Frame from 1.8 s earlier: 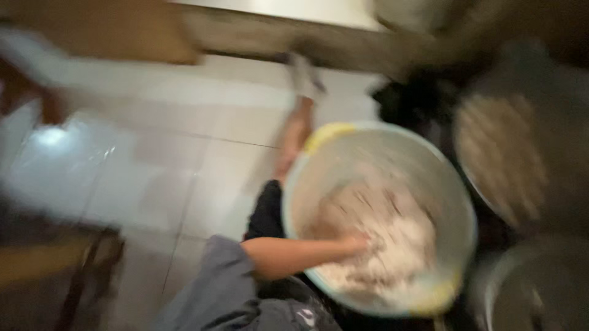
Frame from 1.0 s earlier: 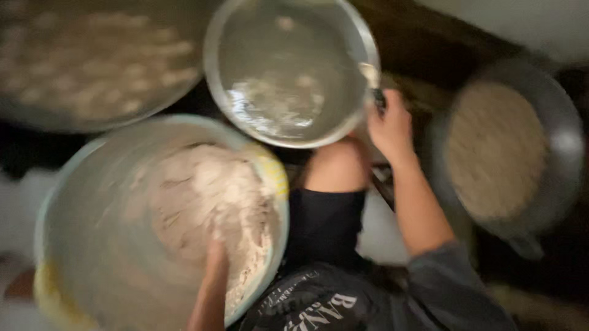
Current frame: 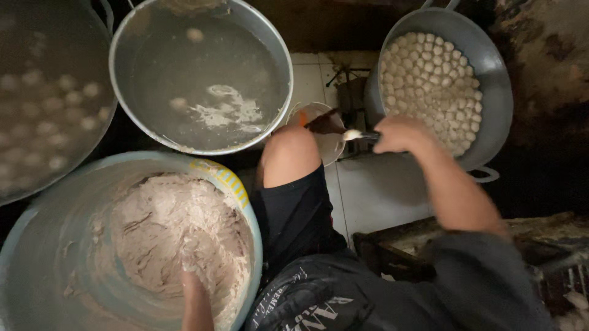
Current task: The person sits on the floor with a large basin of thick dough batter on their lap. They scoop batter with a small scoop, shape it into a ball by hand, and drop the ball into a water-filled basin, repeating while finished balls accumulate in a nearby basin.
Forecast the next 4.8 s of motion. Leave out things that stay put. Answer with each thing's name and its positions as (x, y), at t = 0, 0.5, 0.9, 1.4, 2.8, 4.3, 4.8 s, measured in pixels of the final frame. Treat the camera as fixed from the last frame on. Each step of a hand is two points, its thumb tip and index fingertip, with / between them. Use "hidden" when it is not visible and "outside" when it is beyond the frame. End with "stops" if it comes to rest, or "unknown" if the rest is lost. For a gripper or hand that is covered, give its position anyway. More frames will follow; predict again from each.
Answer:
small white scoop with black handle: (360, 135) (505, 124) (436, 114) (482, 105) (351, 135) (221, 164) (232, 151)
dark spatula: (329, 124) (383, 121) (425, 119) (475, 89) (346, 140) hidden hidden
mass of thick dough batter: (182, 237) (178, 236) (178, 235) (179, 236) (183, 231) (161, 225) (158, 228)
left hand: (184, 249)/(182, 246) (188, 244)/(186, 241) (188, 246)/(187, 243) (184, 246)/(185, 243) (154, 274)/(153, 276) (222, 184)/(213, 189) (227, 180)/(223, 186)
right hand: (381, 150)/(386, 142) (515, 146)/(539, 108) (443, 135)/(463, 132) (487, 112)/(503, 112) (361, 139)/(369, 131) (245, 164)/(231, 156) (253, 149)/(243, 141)

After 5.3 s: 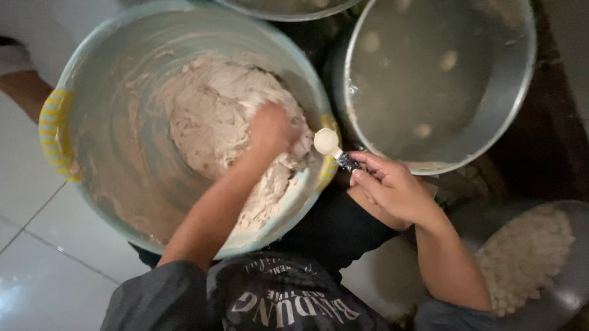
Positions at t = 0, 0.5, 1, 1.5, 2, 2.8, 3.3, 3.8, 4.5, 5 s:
small white scoop with black handle: (337, 153) (402, 109) (335, 155) (389, 122) (337, 158) (351, 155) (348, 151) (399, 106) (364, 136) (356, 146)
small dough ball: hidden hidden (322, 143) (366, 119) hidden hidden hidden hidden hidden hidden
small dough ball: hidden hidden hidden hidden hidden (313, 153) (337, 138) hidden hidden hidden
left hand: (300, 127)/(282, 122) (315, 141)/(310, 131) (326, 151)/(319, 143) (316, 136)/(310, 131) (327, 154)/(320, 145) (326, 154)/(320, 146) (289, 114)/(269, 115) (315, 141)/(308, 134) (316, 138)/(304, 136) (329, 143)/(321, 142)
right hand: (358, 173)/(349, 156) (406, 126)/(409, 113) (354, 179)/(350, 155) (400, 144)/(402, 124) (355, 181)/(348, 158) (369, 177)/(368, 153) (367, 173)/(358, 154) (404, 126)/(412, 111) (380, 164)/(375, 140) (374, 171)/(372, 145)

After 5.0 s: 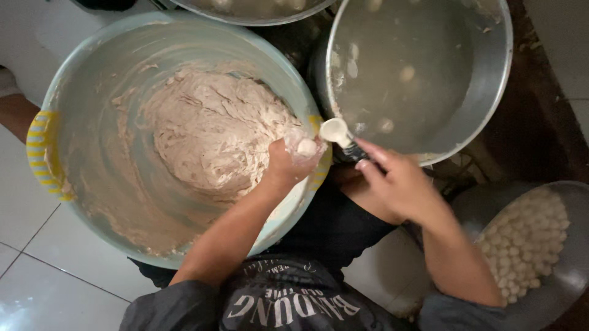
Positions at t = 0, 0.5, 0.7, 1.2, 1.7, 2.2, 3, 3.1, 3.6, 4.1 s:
small white scoop with black handle: (345, 143) (356, 133) (370, 121) (328, 156) (380, 104) (381, 117) (372, 122) (382, 115) (334, 161) (379, 125)
small dough ball: (306, 147) (347, 118) (353, 118) hidden hidden hidden hidden hidden hidden hidden
small dough ball: hidden hidden hidden (315, 147) (372, 89) hidden hidden hidden hidden hidden
left hand: (319, 141)/(311, 141) (307, 145)/(295, 143) (306, 144)/(298, 143) (320, 156)/(317, 149) (262, 83)/(241, 92) (317, 140)/(307, 140) (307, 137)/(299, 136) (313, 141)/(306, 142) (318, 152)/(307, 148) (311, 148)/(307, 150)
right hand: (365, 165)/(361, 140) (371, 163)/(366, 137) (386, 140)/(383, 114) (346, 177)/(341, 152) (387, 130)/(388, 105) (388, 140)/(388, 127) (386, 145)/(384, 118) (389, 143)/(389, 118) (355, 180)/(343, 157) (386, 151)/(385, 127)

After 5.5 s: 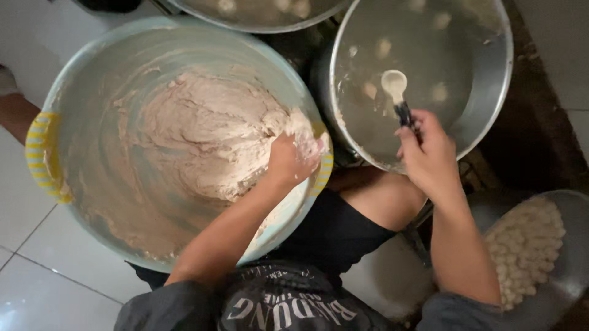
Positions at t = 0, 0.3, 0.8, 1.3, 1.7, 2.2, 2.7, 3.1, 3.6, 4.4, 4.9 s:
small white scoop with black handle: (399, 100) (341, 152) (370, 126) (332, 161) (372, 131) (336, 159) (365, 120) (387, 101) (333, 160) (337, 158) (373, 127)
small dough ball: hidden (315, 151) (357, 116) hidden hidden hidden hidden hidden hidden hidden hidden
small dough ball: hidden hidden hidden (318, 150) (358, 118) hidden hidden hidden hidden hidden hidden
small dough ball: hidden hidden hidden hidden hidden (312, 153) (356, 106) (369, 91) hidden hidden hidden
small dough ball: hidden hidden hidden hidden hidden hidden hidden hidden hidden (316, 152) (360, 114)
left hand: (321, 145)/(313, 144) (325, 154)/(315, 145) (304, 147)/(295, 146) (322, 160)/(318, 155) (305, 149)/(291, 152) (321, 160)/(315, 156) (277, 133)/(254, 135) (312, 142)/(304, 141) (323, 158)/(315, 151) (325, 162)/(320, 153) (307, 148)/(291, 149)
right hand: (397, 134)/(398, 121) (361, 178)/(357, 158) (386, 150)/(385, 125) (349, 185)/(345, 158) (384, 157)/(383, 131) (354, 184)/(351, 157) (378, 147)/(373, 126) (393, 124)/(398, 109) (353, 178)/(346, 160) (354, 184)/(350, 158) (383, 155)/(384, 128)

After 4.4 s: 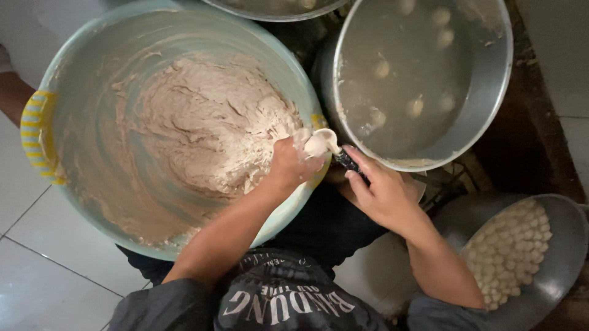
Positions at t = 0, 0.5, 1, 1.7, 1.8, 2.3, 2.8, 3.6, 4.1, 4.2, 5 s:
small white scoop with black handle: (337, 151) (373, 122) (334, 153) (346, 142) (369, 123) (395, 102) (341, 151) (386, 117) (327, 159) (330, 158) (380, 129)
mass of thick dough batter: (219, 124) (222, 127) (220, 125) (231, 135) (231, 135) (233, 127) stops
small dough ball: (316, 145) (361, 109) hidden hidden hidden hidden hidden hidden hidden hidden hidden
left hand: (324, 155)/(319, 146) (306, 141)/(290, 141) (320, 154)/(314, 148) (165, 136)/(161, 131) (177, 172)/(171, 167) (282, 176)/(273, 157) (322, 150)/(316, 146) (310, 144)/(302, 144) (312, 155)/(303, 148) (297, 143)/(281, 137) (318, 142)/(309, 140)
right hand: (352, 178)/(350, 151) (382, 150)/(385, 123) (351, 179)/(349, 151) (359, 167)/(359, 141) (372, 148)/(377, 122) (404, 128)/(409, 103) (360, 174)/(357, 152) (389, 147)/(393, 124) (344, 179)/(335, 162) (348, 179)/(337, 161) (387, 155)/(387, 133)

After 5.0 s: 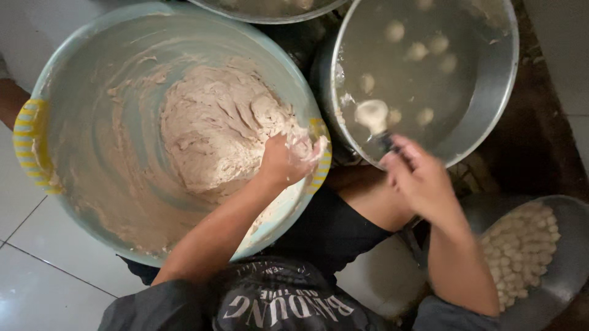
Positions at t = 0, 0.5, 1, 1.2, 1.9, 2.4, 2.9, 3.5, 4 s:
small white scoop with black handle: (380, 131) (326, 165) (387, 118) (391, 117) (339, 155) (366, 141) (347, 154) (357, 139) (395, 103)
small dough ball: hidden hidden hidden hidden (309, 154) (357, 123) hidden hidden hidden
small dough ball: hidden hidden hidden hidden hidden hidden (312, 158) (348, 124) hidden
left hand: (317, 145)/(307, 143) (311, 156)/(307, 145) (305, 145)/(298, 142) (296, 122)/(276, 126) (322, 155)/(311, 151) (303, 147)/(285, 151) (323, 153)/(314, 155) (191, 118)/(186, 115) (249, 194)/(249, 182)
right hand: (387, 158)/(387, 135) (345, 187)/(336, 167) (392, 147)/(399, 119) (398, 146)/(405, 119) (356, 180)/(355, 155) (376, 166)/(375, 141) (366, 178)/(365, 153) (371, 162)/(369, 139) (402, 125)/(409, 106)

